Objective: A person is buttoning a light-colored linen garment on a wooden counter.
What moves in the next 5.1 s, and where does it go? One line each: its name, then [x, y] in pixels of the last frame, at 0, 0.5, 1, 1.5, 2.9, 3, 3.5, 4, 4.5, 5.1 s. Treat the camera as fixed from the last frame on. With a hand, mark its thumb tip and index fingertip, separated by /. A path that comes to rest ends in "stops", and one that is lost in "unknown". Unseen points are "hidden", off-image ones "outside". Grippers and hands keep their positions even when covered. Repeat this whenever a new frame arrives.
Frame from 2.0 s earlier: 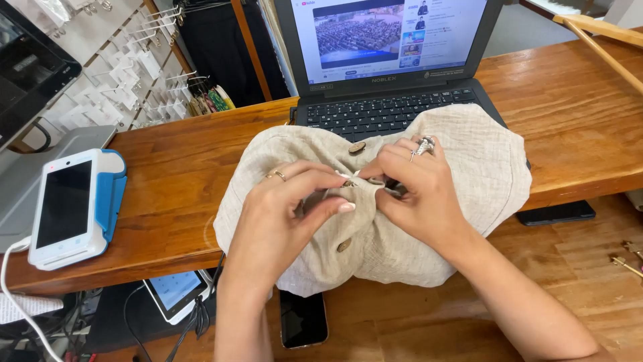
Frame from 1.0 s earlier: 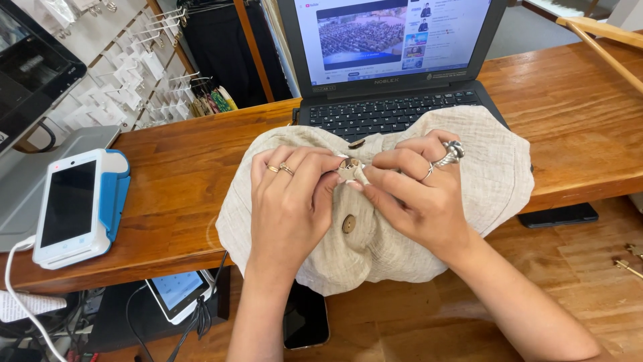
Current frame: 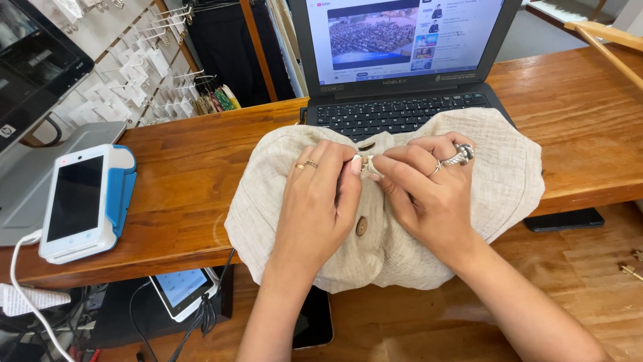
beige linen buttoned garment: [374, 201] [380, 202] [380, 200] [390, 193] [396, 213] [394, 215] [388, 214] [385, 210] [388, 205] [389, 202]
left hand: [353, 164]/[355, 169] [353, 162]/[346, 190] [337, 156]/[330, 161] [358, 248]/[382, 199] [350, 207]/[343, 203] [349, 208]/[346, 215] [347, 200]/[342, 208] [340, 194]/[337, 197] [339, 179]/[318, 209] [359, 187]/[354, 208]
right hand: [382, 165]/[375, 167] [391, 161]/[373, 175] [389, 163]/[373, 169] [401, 150]/[396, 135] [369, 192]/[390, 198] [369, 194]/[388, 197] [358, 206]/[374, 198] [372, 198]/[364, 208] [372, 219]/[370, 211] [373, 196]/[390, 169]

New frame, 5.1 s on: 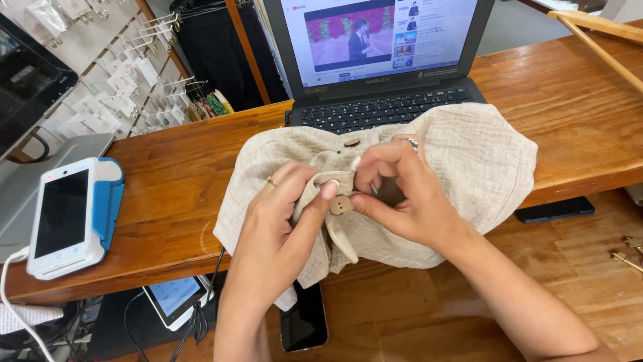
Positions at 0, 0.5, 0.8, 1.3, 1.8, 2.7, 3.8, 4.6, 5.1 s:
left hand: [331, 187]/[329, 208] [332, 194]/[335, 186] [332, 214]/[363, 199] [344, 212]/[331, 185] [328, 180]/[325, 185] [378, 221]/[323, 221] [344, 195]/[330, 188] [336, 191]/[339, 182] [348, 201]/[335, 188]
right hand: [350, 195]/[365, 167] [350, 193]/[359, 193] [360, 193]/[373, 203] [387, 193]/[369, 197] [355, 203]/[373, 208] [357, 179]/[368, 193] [383, 194]/[369, 182] [353, 189]/[363, 183] [342, 189]/[369, 194]

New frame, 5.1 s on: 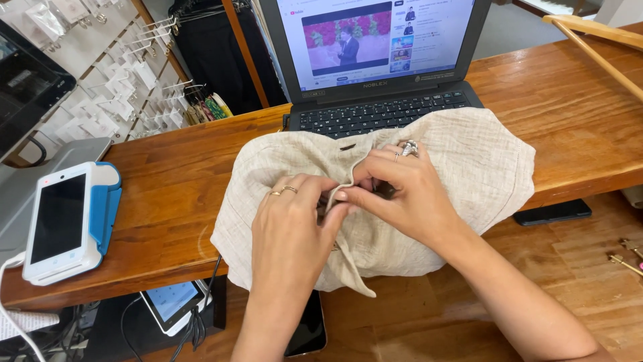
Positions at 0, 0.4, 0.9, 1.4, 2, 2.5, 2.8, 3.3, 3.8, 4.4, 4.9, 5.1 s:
left hand: [345, 206]/[332, 192] [317, 194]/[318, 196] [320, 198]/[316, 210] [326, 190]/[322, 205] [362, 226]/[355, 200] [343, 201]/[333, 182] [339, 195]/[322, 196] [335, 197]/[316, 206] [330, 188]/[326, 196] [327, 193]/[321, 214] [329, 204]/[317, 228] [318, 193]/[303, 222]
right hand: [339, 194]/[367, 198] [335, 221]/[345, 198] [345, 199]/[342, 195] [343, 198]/[349, 198] [353, 191]/[355, 195] [352, 190]/[351, 193] [358, 192]/[351, 194] [339, 199]/[348, 195] [338, 200]/[340, 194] [346, 197]/[336, 197] [349, 209]/[339, 195] [347, 218]/[348, 200]

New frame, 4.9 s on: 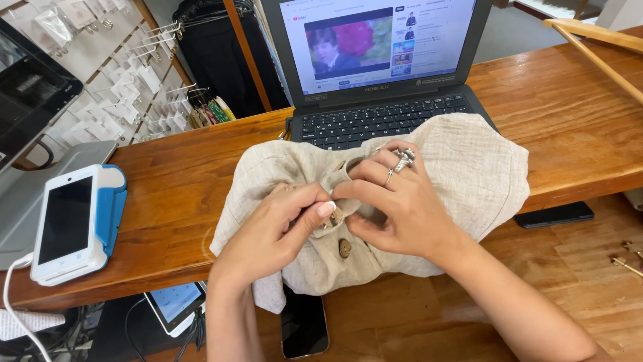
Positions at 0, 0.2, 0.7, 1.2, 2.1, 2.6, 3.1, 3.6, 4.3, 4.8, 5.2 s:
beige linen buttoned garment: [356, 209] [362, 210] [365, 204] [367, 210] [370, 211] [354, 213] stops
left hand: [330, 204]/[318, 227] [318, 193]/[304, 221] [321, 195]/[315, 216] [328, 208]/[321, 232] [367, 202]/[321, 174] [317, 184]/[315, 188] [313, 194]/[328, 194] [304, 192]/[332, 182] [299, 210]/[325, 207] [323, 174]/[327, 183] [338, 176]/[336, 182]
right hand: [349, 209]/[339, 195] [347, 217]/[348, 200] [336, 212]/[364, 202] [347, 229]/[379, 219] [377, 182]/[351, 183] [346, 188]/[341, 184] [340, 201]/[353, 187] [342, 194]/[356, 193] [358, 196]/[358, 206] [348, 188]/[341, 189] [341, 190]/[350, 191]

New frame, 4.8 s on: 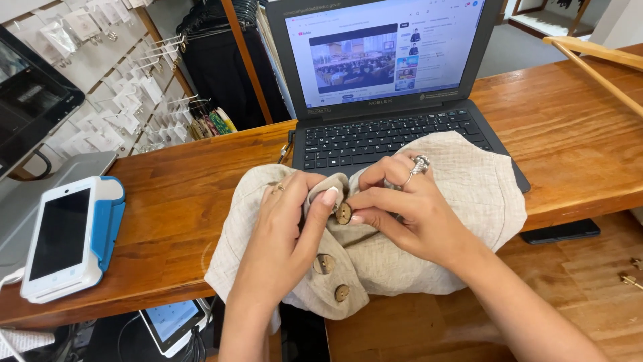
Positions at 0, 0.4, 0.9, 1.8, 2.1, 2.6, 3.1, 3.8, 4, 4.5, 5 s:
left hand: [330, 195]/[333, 204] [345, 198]/[342, 203] [360, 222]/[353, 207] [337, 211]/[334, 195] [336, 204]/[327, 193] [316, 188]/[324, 189] [316, 200]/[327, 199] [340, 198]/[335, 204] [335, 213]/[344, 220] [342, 201]/[340, 201] [325, 191]/[319, 219]
right hand: [356, 210]/[348, 211] [347, 212]/[357, 212] [350, 207]/[348, 186] [348, 205]/[357, 201] [355, 200]/[361, 210] [354, 197]/[360, 206] [344, 203]/[352, 191] [357, 193]/[362, 195] [373, 195]/[363, 196] [382, 197]/[363, 199] [367, 208]/[344, 216]

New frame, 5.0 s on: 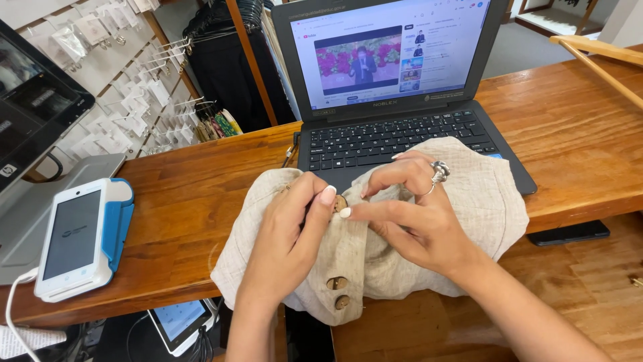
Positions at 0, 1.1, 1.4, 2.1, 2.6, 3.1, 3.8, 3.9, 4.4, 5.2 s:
beige linen buttoned garment: [366, 233] [376, 236] [379, 237] [396, 219] [391, 226] [379, 212] [379, 212] [379, 212] [375, 214] [372, 216]
left hand: [329, 191]/[322, 219] [285, 206]/[245, 205] [248, 190]/[239, 208] [174, 212]/[187, 219] [197, 209]/[139, 237] [316, 224]/[327, 193] [346, 235]/[344, 213] [342, 254]/[346, 243] [392, 314]/[367, 292] [358, 299]/[358, 285]
right hand: [371, 207]/[348, 216] [455, 190]/[478, 168] [483, 209]/[503, 192] [602, 78]/[609, 69] [582, 96]/[549, 96] [431, 173]/[412, 148] [384, 271]/[379, 250] [389, 278]/[392, 272] [378, 290]/[390, 288] [368, 300]/[382, 276]

